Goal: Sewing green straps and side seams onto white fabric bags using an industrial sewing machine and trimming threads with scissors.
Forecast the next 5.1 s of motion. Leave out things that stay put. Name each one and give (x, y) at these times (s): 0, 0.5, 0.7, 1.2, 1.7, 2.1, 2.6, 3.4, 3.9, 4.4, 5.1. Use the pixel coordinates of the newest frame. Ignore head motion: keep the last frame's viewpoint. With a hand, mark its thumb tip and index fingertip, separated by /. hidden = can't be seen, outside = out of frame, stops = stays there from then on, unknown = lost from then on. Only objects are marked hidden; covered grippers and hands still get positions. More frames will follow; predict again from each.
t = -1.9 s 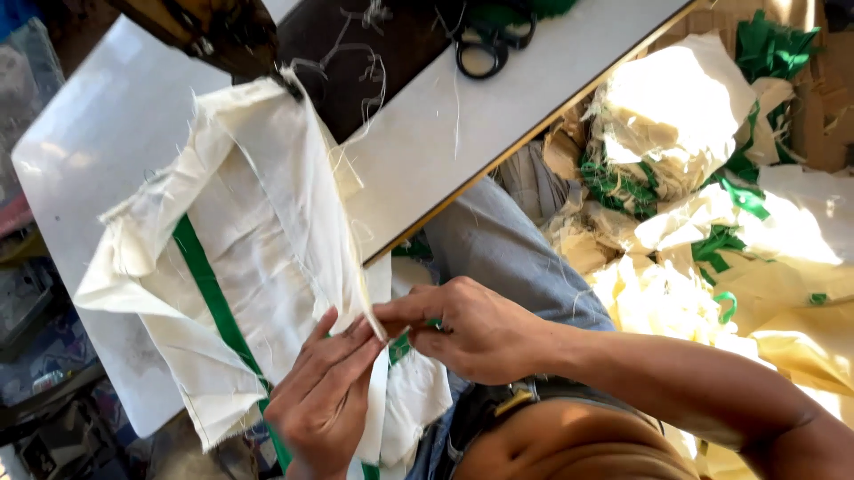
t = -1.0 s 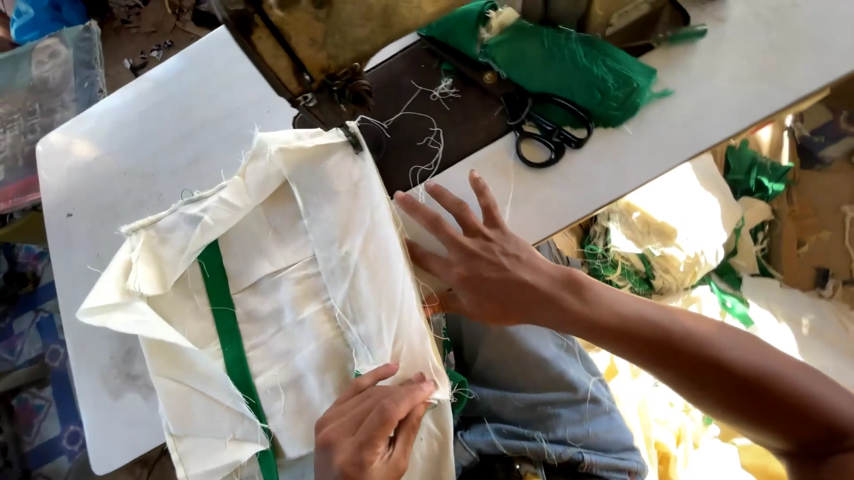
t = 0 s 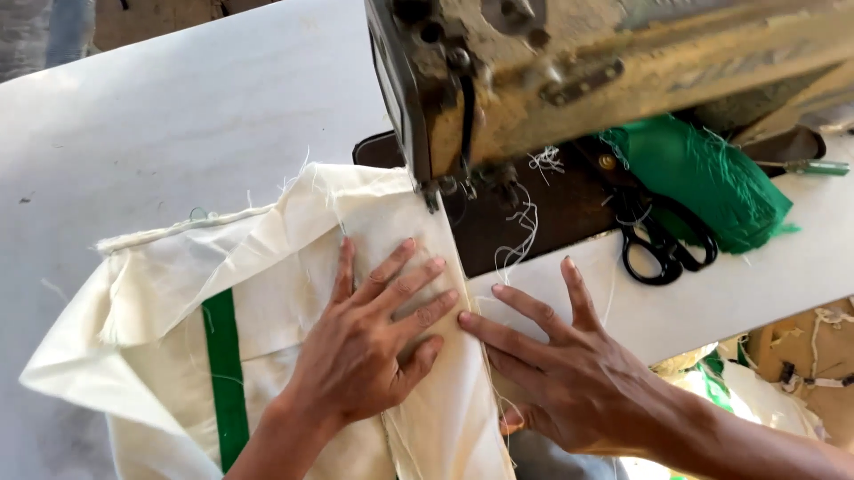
white fabric bag with green straps: (287, 353) (274, 275) (276, 263) (278, 262) (267, 232) (285, 256) (292, 260) (292, 253) (295, 251) (299, 265) (264, 245)
left hand: (438, 337)/(458, 297) (421, 275)/(438, 242) (415, 252)/(431, 227) (415, 263)/(436, 230) (400, 234)/(424, 213) (458, 349)/(471, 325) (468, 366)/(477, 360) (466, 365)/(461, 373) (443, 344)/(431, 356) (481, 378)/(469, 384) (452, 328)/(460, 290)
right hand: (503, 401)/(490, 360) (472, 327)/(456, 269) (471, 313)/(438, 239) (465, 316)/(438, 234) (476, 282)/(440, 216) (528, 390)/(491, 317) (528, 407)/(533, 398) (514, 416)/(498, 367) (504, 436)/(493, 367) (519, 461)/(501, 386) (510, 448)/(481, 376)

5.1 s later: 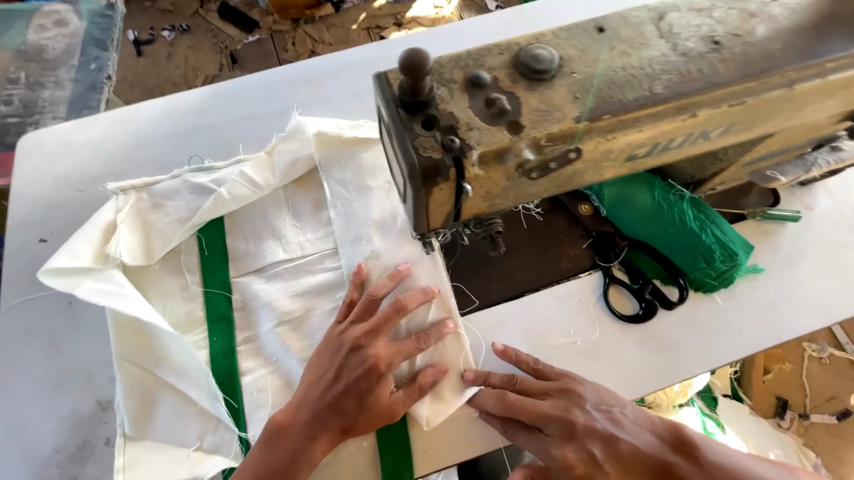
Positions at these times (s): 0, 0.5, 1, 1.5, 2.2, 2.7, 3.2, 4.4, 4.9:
white fabric bag with green straps: (274, 287) (269, 239) (264, 210) (262, 212) (254, 205) (243, 185) (252, 178) (265, 178) (245, 170)
left hand: (445, 364)/(452, 328) (421, 302)/(429, 268) (409, 286)/(431, 273) (432, 372)/(442, 329) (436, 373)/(433, 289) (421, 302)/(418, 258) (421, 294)/(420, 252) (420, 290)/(426, 255) (407, 223)/(403, 174)
right hand: outside/(473, 410) (477, 404)/(452, 337) (465, 367)/(436, 291) (462, 377)/(428, 286) (462, 377)/(436, 287) (656, 299)/(646, 215) (739, 270)/(765, 181) (763, 267)/(798, 183) unknown

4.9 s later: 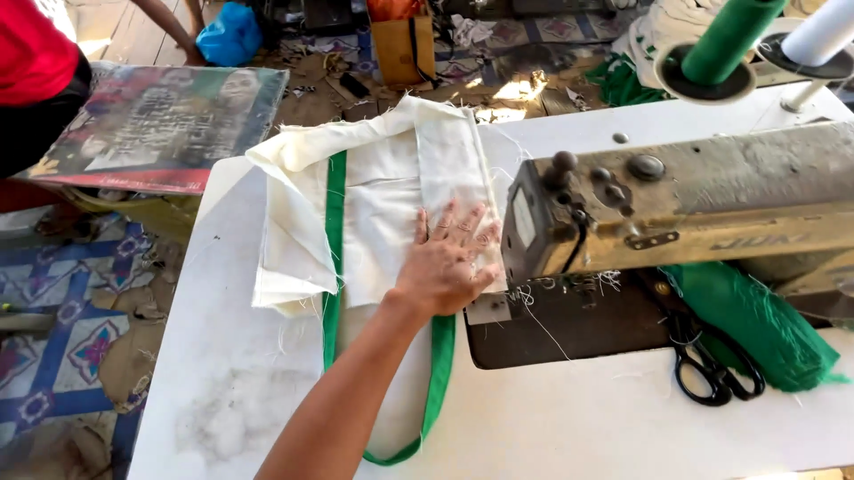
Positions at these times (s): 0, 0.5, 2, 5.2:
white fabric bag with green straps: (378, 207) (235, 337) outside (290, 417)
left hand: (497, 269)/(497, 229) (377, 304)/(372, 283) outside (313, 169)/(309, 163)

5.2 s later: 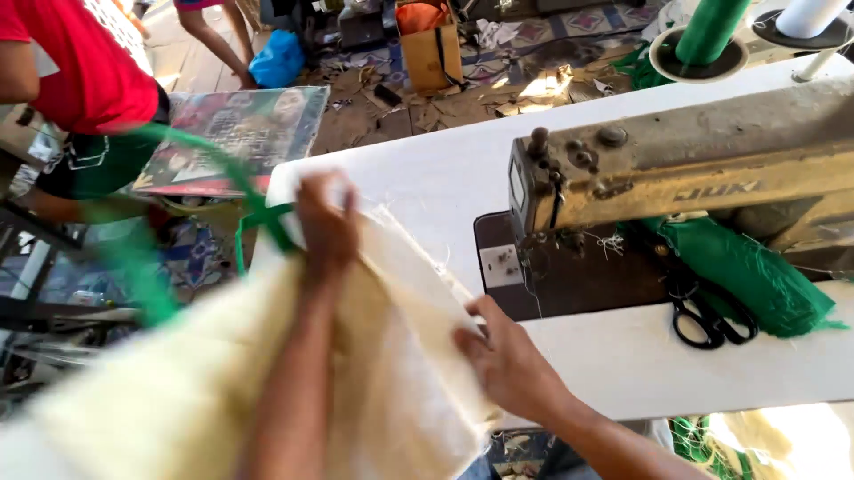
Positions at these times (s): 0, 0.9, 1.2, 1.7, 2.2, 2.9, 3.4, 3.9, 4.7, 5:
white fabric bag with green straps: (307, 380) (363, 332) (365, 334) (365, 337) (402, 375) (429, 331) (434, 304) (434, 308) (427, 305) (431, 301)
left hand: (326, 177)/(325, 172) (367, 198)/(364, 216) (371, 203)/(363, 211) (362, 204)/(356, 209) (510, 281)/(499, 289) (514, 279)/(509, 282) (515, 276)/(497, 288) (530, 319)/(527, 287) (524, 299)/(522, 270) (524, 298)/(522, 269)
right hand: (449, 335)/(448, 333) (468, 341)/(471, 327) (465, 318)/(466, 293) (505, 319)/(499, 325) (544, 317)/(528, 284) (540, 309)/(532, 291) (546, 311)/(529, 298) (547, 307)/(542, 308) (554, 256)/(542, 250) (581, 271)/(572, 276)

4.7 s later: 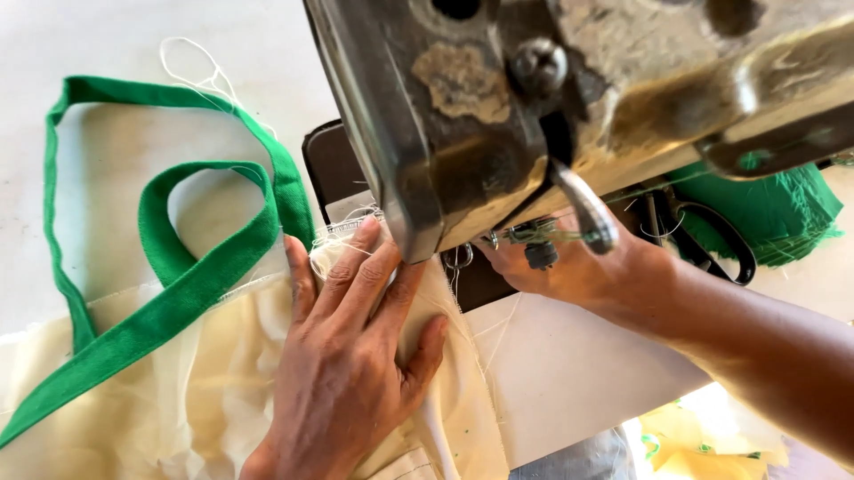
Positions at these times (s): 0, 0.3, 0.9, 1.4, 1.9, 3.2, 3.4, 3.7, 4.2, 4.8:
white fabric bag with green straps: (240, 400) (248, 385) (245, 429) (253, 423) (237, 414) outside outside outside outside outside
left hand: (440, 310)/(425, 251) (438, 305)/(425, 248) (446, 300)/(432, 239) (451, 308)/(440, 249) (443, 295)/(436, 236) outside outside outside outside outside
right hand: (478, 202)/(453, 191) (521, 214)/(505, 222) (802, 190)/(805, 252) outside unknown

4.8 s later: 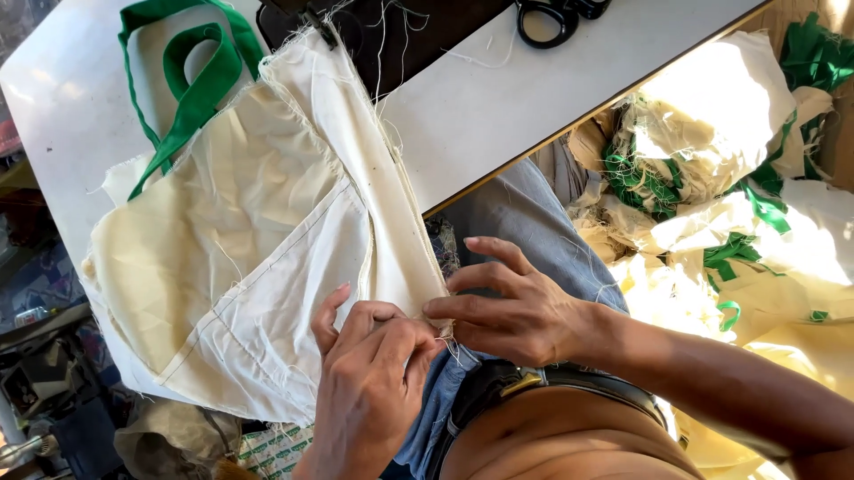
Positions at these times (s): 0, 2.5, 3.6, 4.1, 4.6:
white fabric bag with green straps: (267, 247) (202, 146) (156, 84) (146, 79) (142, 58)
left hand: (429, 324)/(425, 350) (332, 94)/(334, 81) (313, 90)/(328, 69) (310, 107)/(311, 84) (309, 84)/(333, 85)
right hand: (455, 331)/(469, 334) (397, 187)/(401, 199) (344, 108)/(352, 120) (350, 80)/(352, 96) (365, 118)/(356, 103)

